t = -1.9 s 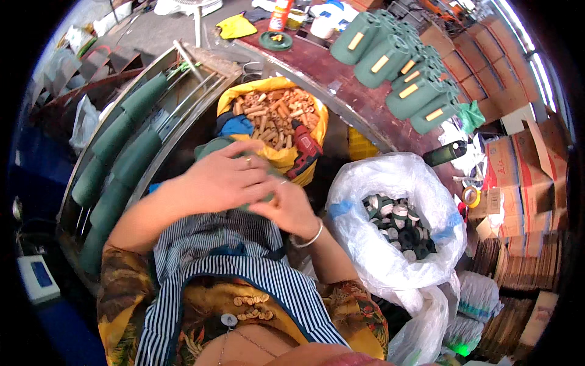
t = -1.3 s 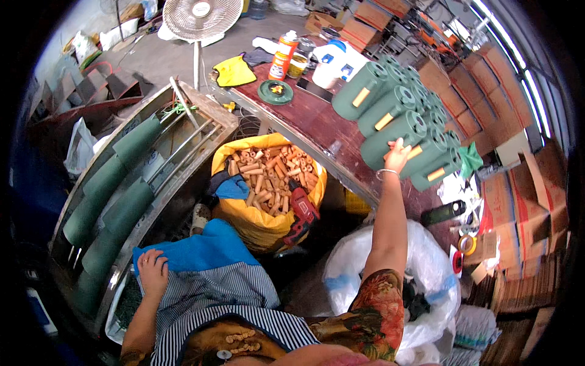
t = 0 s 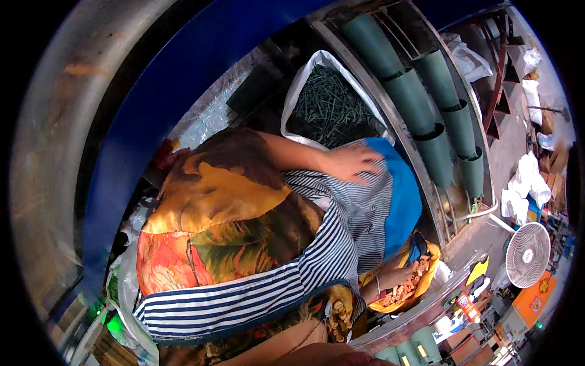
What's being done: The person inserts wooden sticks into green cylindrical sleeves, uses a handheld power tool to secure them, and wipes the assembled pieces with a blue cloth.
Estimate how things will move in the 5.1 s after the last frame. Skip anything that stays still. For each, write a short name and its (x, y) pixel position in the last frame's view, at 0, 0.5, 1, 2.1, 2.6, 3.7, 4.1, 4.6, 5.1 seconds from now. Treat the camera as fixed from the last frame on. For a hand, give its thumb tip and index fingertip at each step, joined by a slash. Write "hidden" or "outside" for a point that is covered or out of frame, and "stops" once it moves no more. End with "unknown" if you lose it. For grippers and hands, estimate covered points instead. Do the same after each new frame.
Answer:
green cylindrical sleeve: (251, 89) (254, 110) (240, 97) (366, 148) (366, 141) (412, 30) (429, 16) (423, 26) (429, 40)
left hand: (365, 183)/(383, 169) (269, 70)/(268, 66) (250, 81)/(248, 76) (376, 113)/(372, 120) (366, 102)/(367, 106) (385, 10)/(376, 3) (428, 0)/outside (417, 8)/outside (260, 16)/(258, 9)
right hand: (403, 257)/(415, 261) (383, 230)/(400, 229) (393, 244)/(408, 246) (364, 194)/(374, 166) (368, 185)/(373, 155) (388, 174)/(401, 162) (360, 178)/(367, 166) (364, 178)/(371, 164) (367, 175)/(372, 163)

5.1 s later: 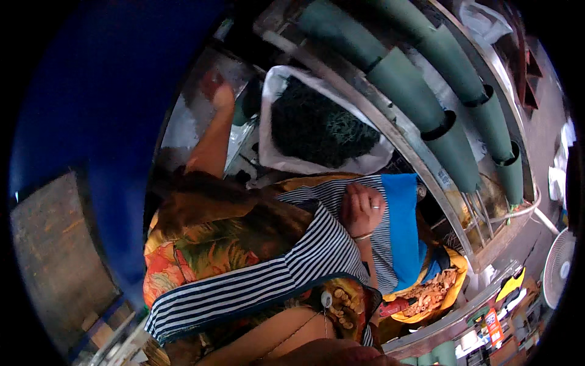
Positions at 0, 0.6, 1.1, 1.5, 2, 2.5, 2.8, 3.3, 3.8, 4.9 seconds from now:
green cylindrical sleeve: (452, 156) (452, 156) (452, 156) (452, 156) (452, 156) (446, 144) (488, 202) (460, 229) (455, 234) (450, 197)
blue cloth: (433, 268) (433, 268) (433, 268) (433, 268) (433, 268) (433, 268) (433, 268) (433, 268) (433, 268) (452, 278)
left hand: (226, 66)/(222, 61) (269, 108)/(271, 105) (281, 101)/(283, 99) (268, 92)/(271, 90) (266, 111)/(269, 110) (241, 105)/(247, 104) (280, 83)/(287, 83) (432, 187)/(446, 194) (436, 260)/(474, 262) (472, 221)/(481, 210)
right hand: (348, 199)/(351, 187) (348, 196)/(352, 190) (348, 200)/(352, 192) (348, 202)/(352, 192) (464, 202)/(477, 199) (470, 171)/(474, 171) (501, 223)/(518, 223) (456, 242)/(467, 246) (443, 255)/(453, 259) (446, 271)/(442, 274)

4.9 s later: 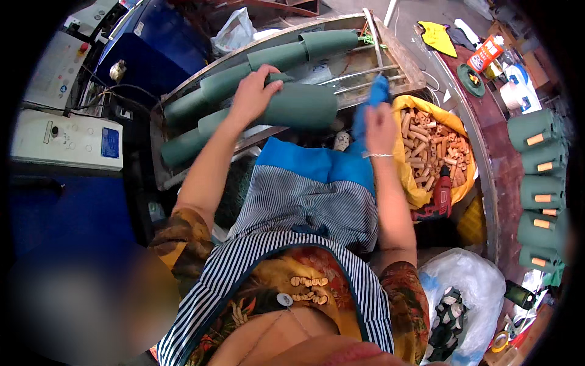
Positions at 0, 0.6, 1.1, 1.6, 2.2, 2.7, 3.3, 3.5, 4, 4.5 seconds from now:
green cylindrical sleeve: (294, 104) (288, 72) (305, 136) (340, 160) (360, 151) (366, 181) (317, 180) (314, 178) (313, 171) (321, 175)
blue cloth: (373, 105) (350, 67) (311, 77) (408, 156) (423, 197) (322, 186) (393, 124) stops
red power drill: (441, 197) (441, 197) (441, 197) (441, 197) (441, 197) (441, 197) (441, 197) (445, 188) (435, 192) (439, 210)
left hand: (281, 83)/(277, 75) (297, 120)/(279, 103) (257, 127)/(270, 133) (308, 111)/(324, 123) (293, 157)/(297, 137) (314, 188)/(314, 170) (276, 158)/(278, 147) (277, 155)/(279, 147) (277, 155)/(277, 147) (282, 160)/(283, 151)
right hand: (366, 113)/(375, 120) (340, 67)/(341, 60) (348, 86)/(323, 76) (409, 177)/(404, 161) (434, 201)/(441, 187) (330, 172)/(337, 166) (388, 137)/(389, 126) (435, 186)/(446, 191) (431, 200)/(433, 203) (442, 235)/(431, 220)

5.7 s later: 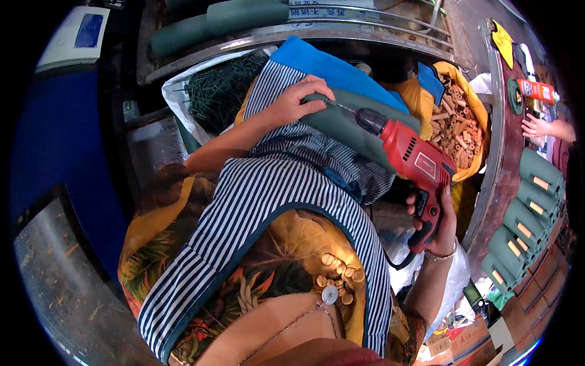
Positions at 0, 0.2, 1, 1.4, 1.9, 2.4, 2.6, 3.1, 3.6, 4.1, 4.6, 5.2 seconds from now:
green cylindrical sleeve: (355, 126) (355, 127) (353, 122) (350, 117) (348, 119) (359, 141) (361, 139) (346, 101) (348, 93) (353, 91) (370, 111) (375, 125)
red power drill: (416, 163) (416, 165) (414, 156) (409, 150) (397, 140) (405, 180) (413, 196) (447, 172) (440, 167) stops
left hand: (324, 109)/(330, 100) (323, 110)/(330, 102) (312, 81)/(323, 97) (313, 82)/(322, 98) (314, 82)/(322, 98) (332, 90)/(337, 111) (324, 86)/(327, 103) (308, 72)/(309, 63) (311, 59)/(309, 60) (324, 41)/(325, 15) (348, 42)/(361, 58) (346, 72)/(357, 77)
right hand: (450, 185)/(422, 179) (450, 185)/(422, 180) (445, 176)/(420, 179) (441, 172)/(418, 175) (427, 162)/(405, 166) (429, 211)/(407, 203) (433, 231)/(413, 220) (444, 189)/(438, 174) (436, 177)/(435, 181) (426, 112)/(432, 111) (447, 149)/(452, 143) (348, 115)/(362, 104)

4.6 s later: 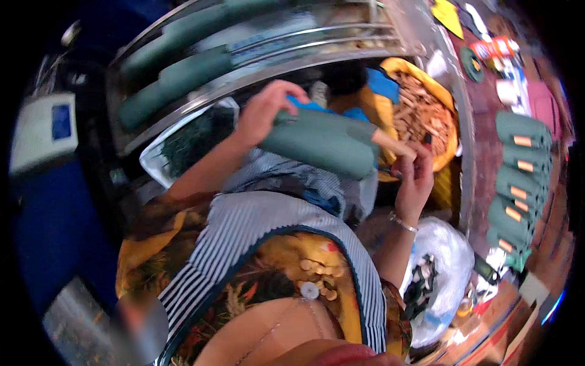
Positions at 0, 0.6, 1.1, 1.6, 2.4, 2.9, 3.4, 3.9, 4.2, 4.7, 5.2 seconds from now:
green cylindrical sleeve: (318, 144) (324, 156) (332, 155) (320, 157) (346, 91) (359, 100) (384, 104) (343, 73) (345, 75) (340, 75) (316, 60)
wooden handle stick: (393, 145) hidden hidden (293, 138) (303, 122) (309, 111) (338, 118) (320, 107) (308, 101) (301, 96) (293, 95)
green and white stopper lid: hidden hidden hidden hidden hidden hidden (418, 177) (395, 109) (389, 120) (382, 110) (382, 95)
left hand: (280, 88)/(299, 95) (285, 117)/(298, 116) (288, 139)/(299, 131) (280, 143)/(285, 126) (292, 114)/(307, 114) (308, 118)/(319, 123) (357, 131)/(364, 135) (329, 101)/(343, 106) (332, 102)/(346, 108) (329, 99)/(339, 103) (319, 96)/(328, 94)
right hand: (405, 153)/(410, 145) (302, 153)/(311, 139) (285, 161)/(298, 148) (423, 206)/(429, 204) (436, 268)/(438, 270) (422, 256)/(428, 262) (411, 200)/(421, 169) (380, 131)/(422, 92) (407, 146)/(397, 100) (393, 130)/(394, 89) (372, 116)/(405, 98)

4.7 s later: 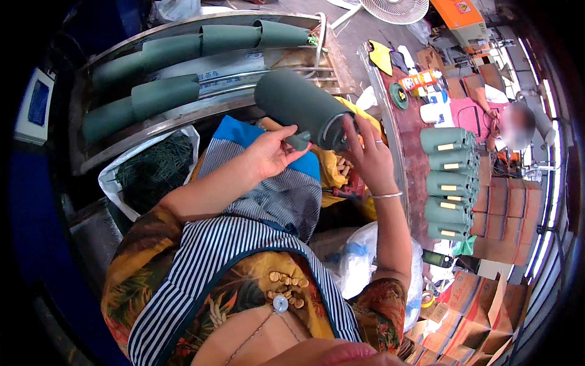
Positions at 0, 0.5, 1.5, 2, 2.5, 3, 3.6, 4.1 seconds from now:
green cylindrical sleeve: (303, 108) (288, 95) (278, 90) (295, 147) (277, 162) (275, 160) (274, 159) (230, 134)
wooden handle stick: (271, 124) (265, 123) (257, 126) (285, 131) (275, 151) (273, 149) (274, 139) (208, 105)
left hand: (295, 126)/(300, 131) (288, 124)/(293, 123) (279, 131)/(279, 130) (265, 139)/(269, 119) (249, 157)/(255, 141) (250, 154)/(254, 138) (248, 145)/(253, 127) (187, 125)/(184, 109)
right hand: (346, 147)/(349, 116) (328, 139)/(353, 124) (315, 144)/(317, 142) (336, 264)/(338, 268) (341, 272)/(344, 272) (338, 274)/(342, 271) (334, 285)/(339, 278) (308, 187)/(319, 175)

